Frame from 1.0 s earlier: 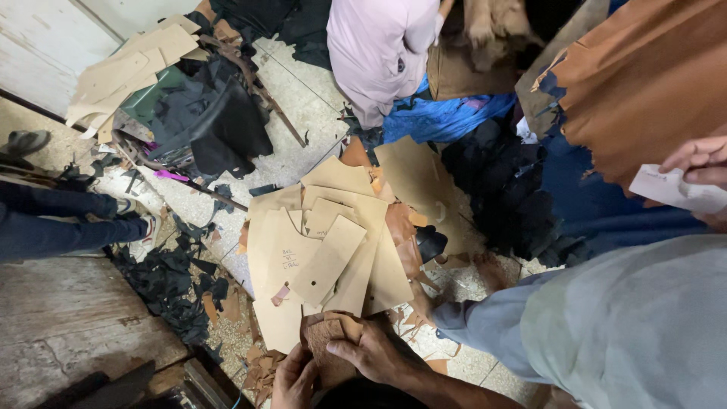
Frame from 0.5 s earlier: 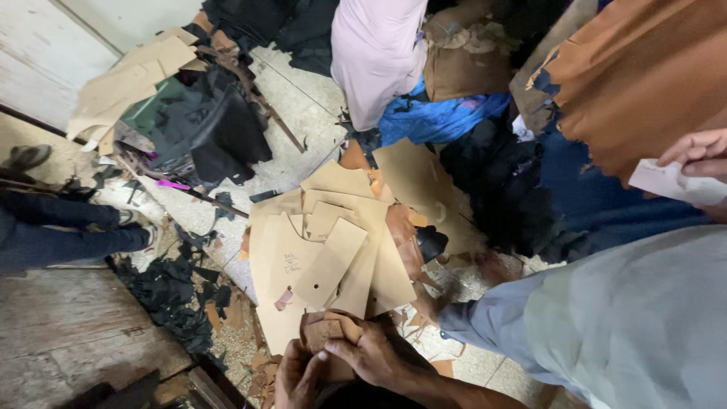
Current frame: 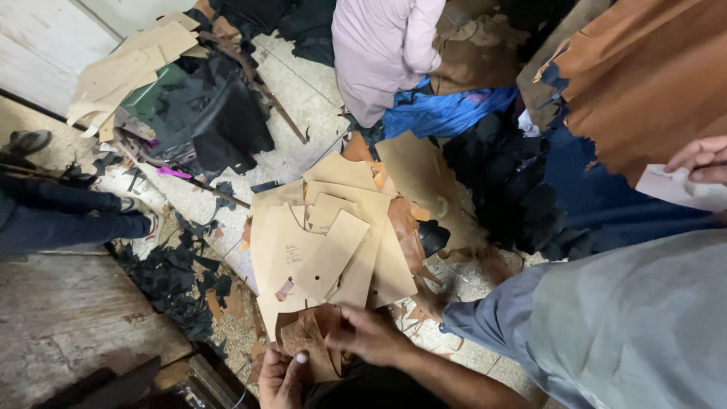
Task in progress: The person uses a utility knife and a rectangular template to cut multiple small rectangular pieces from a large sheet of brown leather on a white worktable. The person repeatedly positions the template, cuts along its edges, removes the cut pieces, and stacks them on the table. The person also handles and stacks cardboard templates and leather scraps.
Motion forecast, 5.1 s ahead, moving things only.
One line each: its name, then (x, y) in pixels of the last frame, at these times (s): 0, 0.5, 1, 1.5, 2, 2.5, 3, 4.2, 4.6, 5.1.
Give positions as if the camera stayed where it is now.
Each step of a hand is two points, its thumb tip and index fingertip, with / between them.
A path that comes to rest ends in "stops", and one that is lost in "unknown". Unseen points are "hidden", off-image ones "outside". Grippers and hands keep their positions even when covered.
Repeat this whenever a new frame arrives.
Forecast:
stack of small brown leather pieces: (310, 342) (309, 360) (320, 347) (313, 356) (318, 349) (322, 347) (324, 346) (316, 347) (314, 356) (321, 386)
left hand: (300, 355)/(295, 345) (299, 367)/(293, 357) (310, 366)/(309, 351) (305, 368)/(303, 366) (311, 365)/(309, 354) (316, 366)/(314, 344) (317, 362)/(314, 337) (310, 360)/(308, 344) (311, 375)/(306, 365) (320, 405)/(313, 390)
right hand: (327, 333)/(321, 307) (442, 220)/(433, 214) (339, 349)/(332, 336) (334, 335)/(331, 340) (333, 347)/(321, 337) (334, 348)/(321, 336) (333, 349)/(318, 335) (332, 351)/(319, 340) (331, 362)/(319, 349) (337, 387)/(323, 381)

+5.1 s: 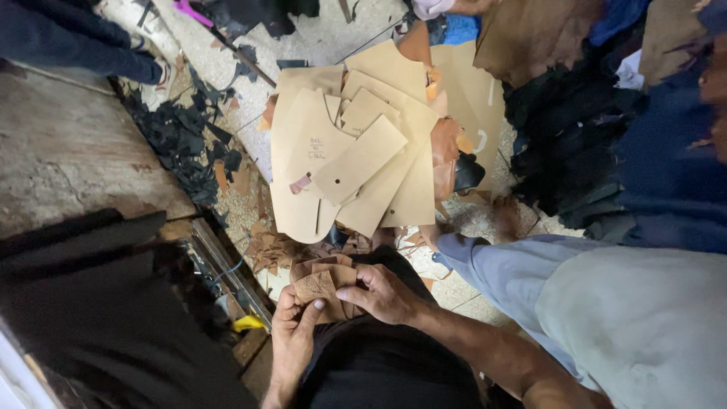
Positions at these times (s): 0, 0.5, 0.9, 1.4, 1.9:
stack of small brown leather pieces: (325, 287) (321, 341) (339, 385) (325, 403) (343, 376)
left hand: (319, 303)/(316, 288) (318, 354)/(312, 338) (334, 392)/(330, 371) outside/(319, 389) (335, 384)/(333, 368)
right hand: (342, 294)/(328, 285) (335, 357)/(327, 343) (351, 400)/(341, 379) outside/(332, 405) (352, 399)/(343, 376)

